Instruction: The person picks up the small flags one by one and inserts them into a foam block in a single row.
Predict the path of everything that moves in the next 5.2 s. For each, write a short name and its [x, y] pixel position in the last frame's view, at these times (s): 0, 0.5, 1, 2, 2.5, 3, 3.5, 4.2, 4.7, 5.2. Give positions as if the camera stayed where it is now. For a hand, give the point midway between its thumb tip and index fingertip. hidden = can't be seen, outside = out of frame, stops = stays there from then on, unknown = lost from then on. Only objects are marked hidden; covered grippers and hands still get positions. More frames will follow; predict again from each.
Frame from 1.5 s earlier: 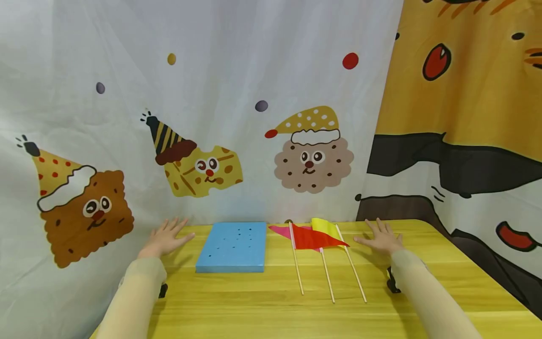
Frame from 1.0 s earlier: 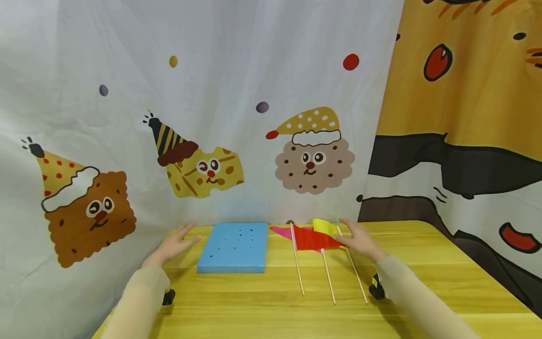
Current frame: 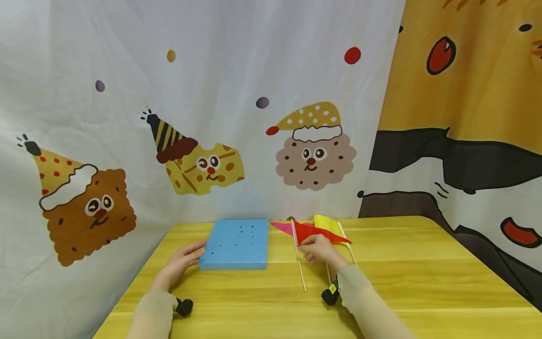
red flag on a stick: [304, 232] [304, 232] [306, 233] [303, 231] [304, 228] [304, 210] [291, 199] [263, 176] [247, 172] [232, 170]
right hand: [301, 249] [300, 253] [299, 255] [304, 259] [302, 250] [306, 230] [301, 213] [280, 202] [264, 197] [252, 194]

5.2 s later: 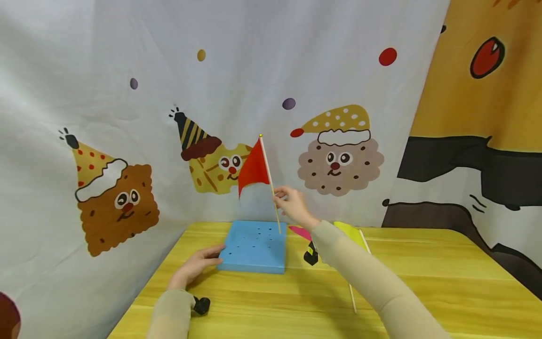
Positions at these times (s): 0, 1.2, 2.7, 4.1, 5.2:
red flag on a stick: [257, 171] [236, 177] [231, 184] [231, 188] [231, 188]
right hand: [273, 196] [249, 202] [243, 206] [273, 221] [349, 255]

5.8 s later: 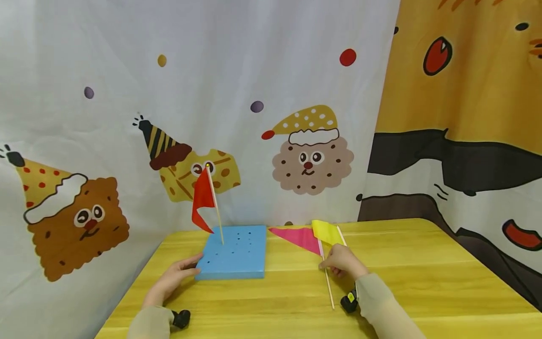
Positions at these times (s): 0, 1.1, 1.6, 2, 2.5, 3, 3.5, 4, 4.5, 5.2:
pink flag on a stick: [309, 240] [311, 236] [311, 237] [309, 234] [306, 224] [302, 209] [290, 189] [271, 179] [251, 174] [239, 173]
right hand: [326, 269] [327, 260] [325, 255] [323, 249] [320, 241] [312, 230] [298, 214] [277, 205] [257, 199] [240, 197]

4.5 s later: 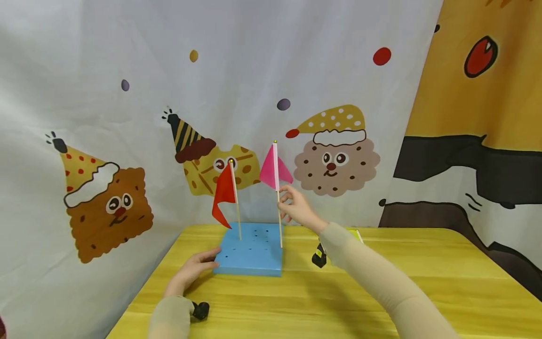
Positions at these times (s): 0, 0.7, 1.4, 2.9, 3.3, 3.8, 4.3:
pink flag on a stick: [273, 172] [260, 170] [252, 178] [250, 183] stops
right hand: [279, 198] [261, 195] [254, 201] [267, 214] [309, 223] [360, 239] [380, 250]

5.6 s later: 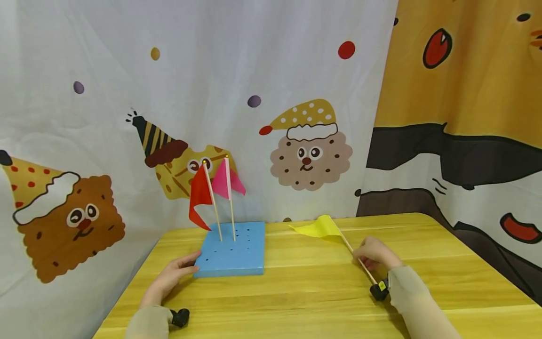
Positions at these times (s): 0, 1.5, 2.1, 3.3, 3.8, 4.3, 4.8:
yellow flag on a stick: [327, 228] [322, 226] [325, 210] [297, 192] [273, 184] [259, 175] [250, 174]
right hand: [359, 260] [338, 243] [338, 229] [307, 216] [281, 210] [264, 202] [253, 201]

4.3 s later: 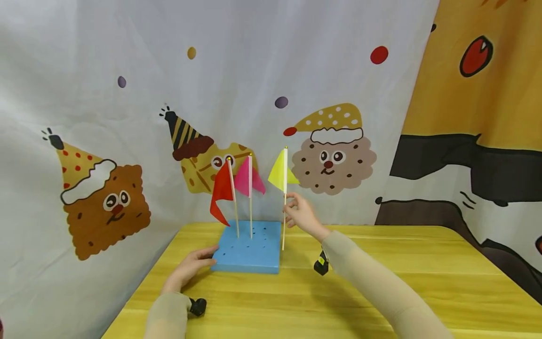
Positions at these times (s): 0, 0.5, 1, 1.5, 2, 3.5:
yellow flag on a stick: [281, 175] [271, 173] [268, 173] [267, 175] [264, 175] [263, 178]
right hand: [284, 202] [273, 201] [270, 199] [270, 200] [267, 201] [280, 208]

